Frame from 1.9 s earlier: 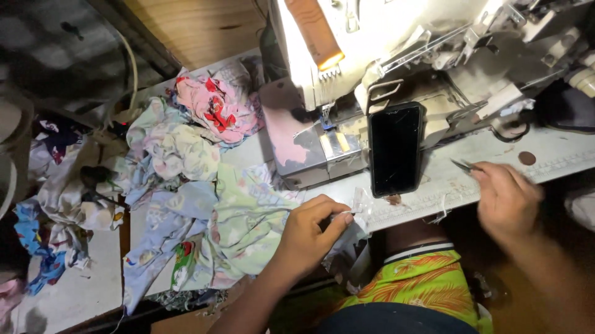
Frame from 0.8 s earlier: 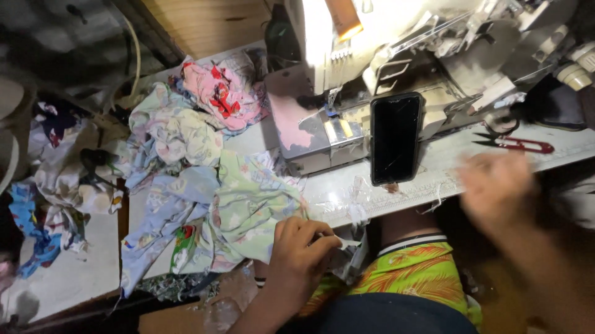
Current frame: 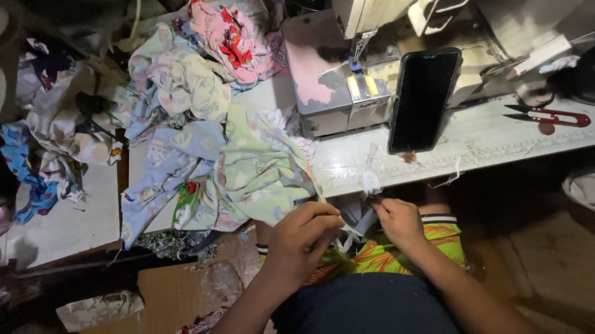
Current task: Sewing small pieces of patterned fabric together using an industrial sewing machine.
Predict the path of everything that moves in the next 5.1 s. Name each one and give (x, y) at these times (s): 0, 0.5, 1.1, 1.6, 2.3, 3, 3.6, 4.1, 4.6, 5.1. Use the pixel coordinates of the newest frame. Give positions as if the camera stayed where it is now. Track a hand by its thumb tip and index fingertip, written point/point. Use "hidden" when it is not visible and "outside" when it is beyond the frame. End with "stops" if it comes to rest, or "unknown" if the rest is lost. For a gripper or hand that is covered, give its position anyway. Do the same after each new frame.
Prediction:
green cartoon-print garment: (260, 176) (264, 175) (257, 184) (258, 181) (249, 186) (249, 185) (313, 127) (314, 115) (319, 108) (300, 107)
left hand: (338, 225)/(343, 223) (359, 216)/(353, 216) (297, 234)/(287, 244) (278, 239)/(277, 235) (290, 244)/(288, 232) (282, 247)/(291, 233) (334, 57)/(324, 60) (342, 32)/(341, 22) (333, 36)/(334, 25) (332, 54)/(332, 39)
right hand: (376, 206)/(376, 213) (361, 224)/(358, 219) (352, 221)/(350, 229) (355, 230)/(347, 225) (329, 249)/(321, 233) (348, 220)/(344, 208) (362, 111)/(358, 147) (367, 116)/(356, 142) (370, 110)/(357, 135) (383, 84)/(376, 103)

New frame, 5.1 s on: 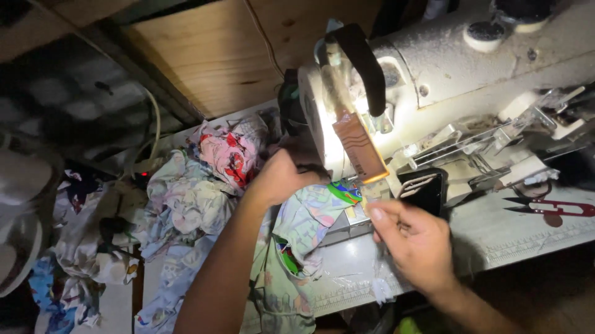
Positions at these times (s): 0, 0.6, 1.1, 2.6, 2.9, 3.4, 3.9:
green cartoon-print garment: (302, 232) (292, 254) (291, 261) (311, 254) (301, 243) (333, 250) (336, 233)
left hand: (326, 179)/(325, 161) (324, 190)/(322, 185) (326, 201)/(322, 208) (340, 226)/(330, 210) (316, 190)/(310, 189) (346, 240)/(339, 240) (342, 235)/(342, 233)
right hand: (376, 212)/(372, 225) (356, 213)/(358, 212) (349, 201)/(344, 198) (365, 273)/(361, 267) (351, 238)/(346, 231) (364, 278)/(366, 270) (358, 257)/(353, 247)

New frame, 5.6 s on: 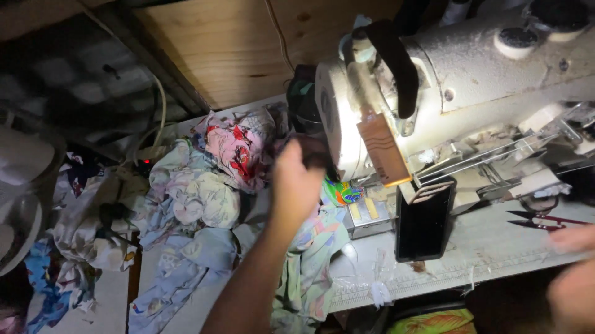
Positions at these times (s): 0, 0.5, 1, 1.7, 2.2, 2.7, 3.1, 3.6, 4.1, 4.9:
red thread snips: (547, 222) (547, 222) (547, 222) (474, 225) (326, 207) (349, 239) (351, 246) (331, 274) (334, 274) (482, 239)
green cartoon-print garment: (314, 246) (300, 262) (321, 253) (309, 285) (316, 276) (315, 283) (321, 300) (319, 295) (318, 297) (298, 272)
left hand: (316, 171)/(321, 164) (341, 174)/(337, 176) (317, 153)/(317, 151) (306, 208)/(297, 213) (300, 215)/(299, 225) (305, 244)/(305, 250) (328, 259)/(326, 255) (300, 272)/(297, 272) (305, 289)/(302, 290) (252, 289)/(255, 283)

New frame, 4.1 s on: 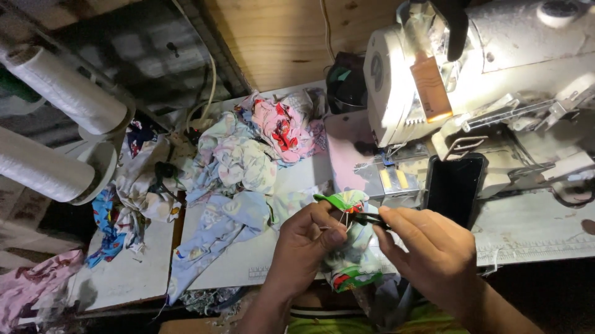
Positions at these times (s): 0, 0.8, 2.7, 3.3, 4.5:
red thread snips: (370, 219) (510, 220) (527, 227) stops
green cartoon-print garment: (351, 243) (329, 232) outside (312, 246) (327, 269)
left hand: (343, 229)/(338, 233) (288, 239)/(289, 238) outside/(295, 331) (355, 253)/(354, 258) (334, 312)/(352, 304)
right hand: (377, 227)/(379, 213) (501, 222)/(513, 210) unknown

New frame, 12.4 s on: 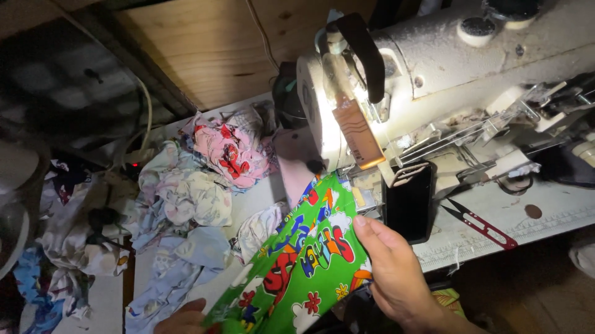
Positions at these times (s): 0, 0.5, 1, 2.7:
green cartoon-print garment: (297, 264) (303, 264) (309, 260) (296, 260)
right hand: (357, 221)/(337, 224) (357, 244)/(338, 244) (354, 237)/(340, 242) (352, 239)/(337, 235)

